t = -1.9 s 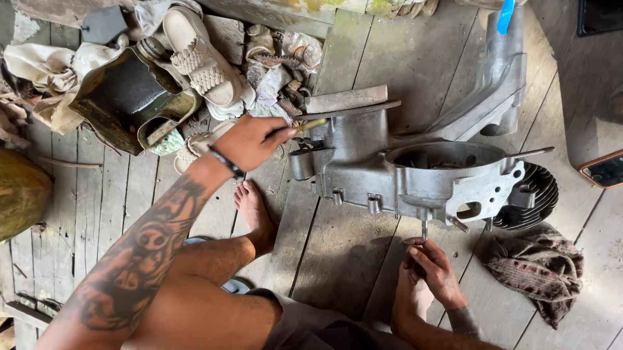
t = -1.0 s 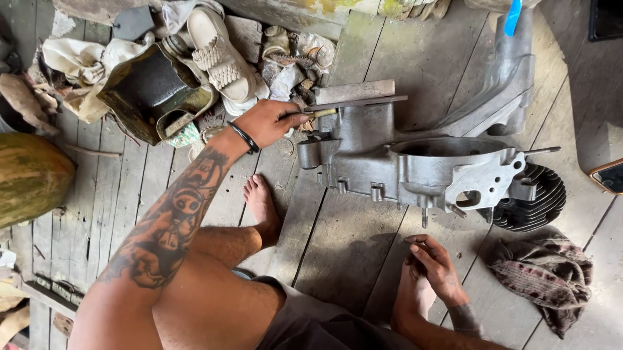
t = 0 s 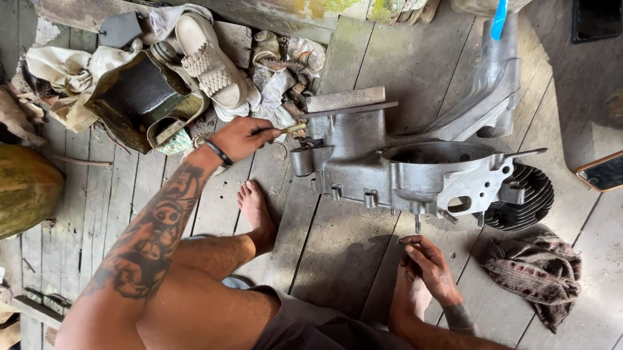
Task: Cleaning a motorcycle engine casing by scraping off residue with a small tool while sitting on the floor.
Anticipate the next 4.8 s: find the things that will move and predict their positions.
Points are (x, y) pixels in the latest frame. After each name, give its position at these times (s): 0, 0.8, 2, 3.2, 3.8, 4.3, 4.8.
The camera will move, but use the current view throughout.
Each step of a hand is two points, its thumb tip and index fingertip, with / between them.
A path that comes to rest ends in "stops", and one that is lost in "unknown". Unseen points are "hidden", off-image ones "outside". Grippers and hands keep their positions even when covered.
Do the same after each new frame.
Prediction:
small yellow-handled wire brush: (282, 131) (299, 137) (299, 141) (312, 131) (315, 122) (315, 127) (319, 132)
left hand: (277, 133)/(272, 143) (293, 138)/(289, 147) (291, 141)/(282, 149) (302, 136)/(294, 146) (309, 127)/(294, 136) (310, 131)/(298, 139) (314, 134)/(298, 145)

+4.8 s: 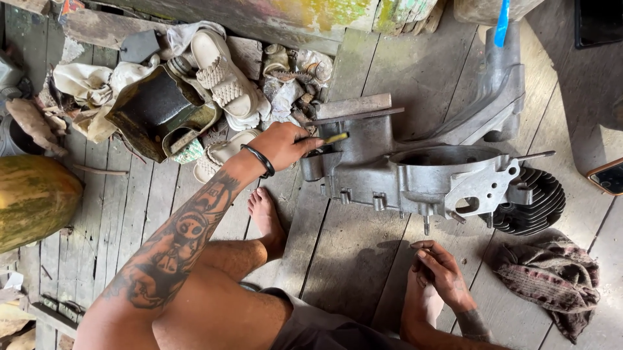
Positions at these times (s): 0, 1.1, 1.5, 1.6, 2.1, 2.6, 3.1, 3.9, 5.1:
small yellow-handled wire brush: (324, 142) (293, 134) (308, 128) (316, 123) (376, 238) (375, 316) (403, 199) (546, 127) (523, 183)
left hand: (319, 144)/(303, 154) (288, 134)/(270, 151) (288, 148)/(297, 137) (299, 148)/(303, 137) (356, 251)/(366, 229) (361, 321)/(362, 311) (394, 289)/(387, 222) (300, 246)/(303, 197) (298, 240)/(302, 193)
right hand: (421, 253)/(412, 248) (423, 256)/(413, 252) (421, 256)/(413, 250) (426, 258)/(418, 251) (488, 282)/(490, 246) (390, 309)/(404, 261) (461, 256)/(437, 204) (571, 140)/(590, 120) (547, 196)/(554, 177)

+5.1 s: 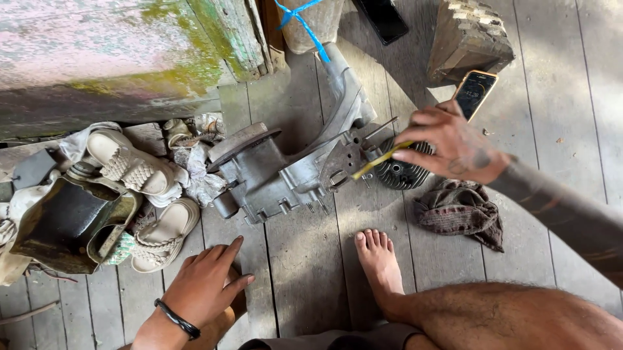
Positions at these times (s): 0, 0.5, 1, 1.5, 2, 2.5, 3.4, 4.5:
small yellow-handled wire brush: (382, 158) (386, 127) (375, 146) (385, 120) (374, 140) (369, 149) (357, 152) (366, 137)
right hand: (396, 160)/(399, 146) (401, 128)/(408, 122) (391, 141)/(397, 137) (399, 122)/(405, 116) (390, 140)/(394, 132) (383, 146)/(389, 137) (370, 148)/(373, 138) (379, 133)/(385, 124)

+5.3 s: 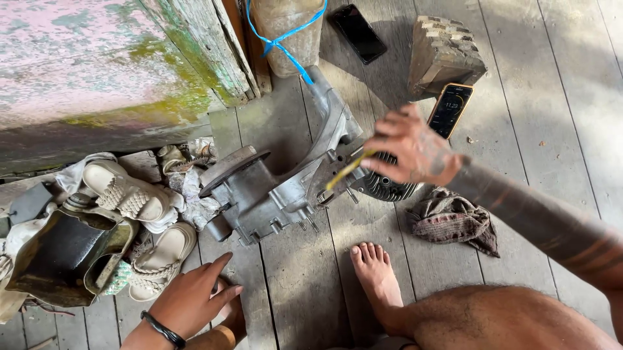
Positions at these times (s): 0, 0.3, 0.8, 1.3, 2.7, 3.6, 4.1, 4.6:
small yellow-handled wire brush: (350, 167) (362, 166) (358, 165) (366, 157) (362, 176) (364, 158) (363, 172) (372, 152)
right hand: (361, 160)/(367, 150) (372, 160)/(379, 149) (367, 160)/(374, 148) (377, 150)/(388, 137) (372, 164)/(379, 151) (377, 155)/(385, 143) (375, 166)/(379, 150) (384, 151)/(391, 141)

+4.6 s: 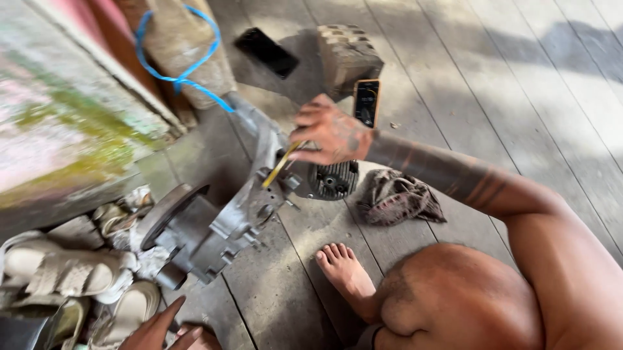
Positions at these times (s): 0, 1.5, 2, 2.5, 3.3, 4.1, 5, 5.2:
small yellow-handled wire brush: (281, 163) (365, 240) (496, 117) (293, 184) (285, 165) (282, 171) (282, 165) (285, 165)
left hand: (195, 332)/(180, 301) outside outside (240, 334)/(207, 291) (257, 267)/(215, 234) (256, 254)/(216, 234) stops
right hand: (290, 159)/(297, 148) (381, 237)/(376, 230) (519, 119)/(498, 123) (303, 176)/(308, 171) (290, 163)/(291, 158) (286, 162)/(288, 163) (285, 161)/(289, 157) (290, 158)/(297, 154)

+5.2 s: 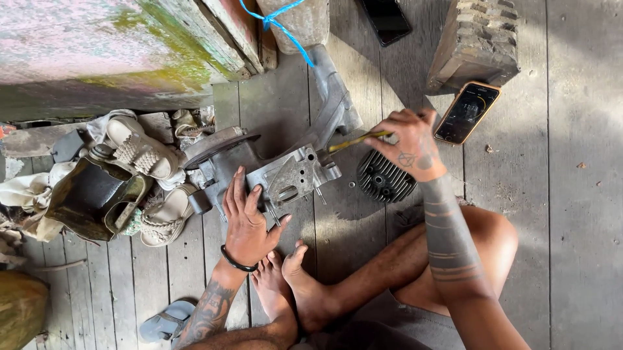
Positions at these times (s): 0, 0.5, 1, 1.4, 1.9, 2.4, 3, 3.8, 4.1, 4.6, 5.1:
small yellow-handled wire brush: (358, 140) (394, 129) (401, 126) (385, 136) (371, 117) (384, 114) (372, 119) (375, 114) (372, 118) stops
right hand: (368, 135)/(377, 134) (396, 128)/(406, 129) (409, 121)/(418, 125) (393, 132)/(399, 134) (385, 121)/(381, 116) (394, 119)/(392, 114) (385, 122)/(382, 117) (388, 121)/(387, 117) (387, 123)/(384, 118) (384, 126)/(383, 118) (382, 124)/(382, 118)

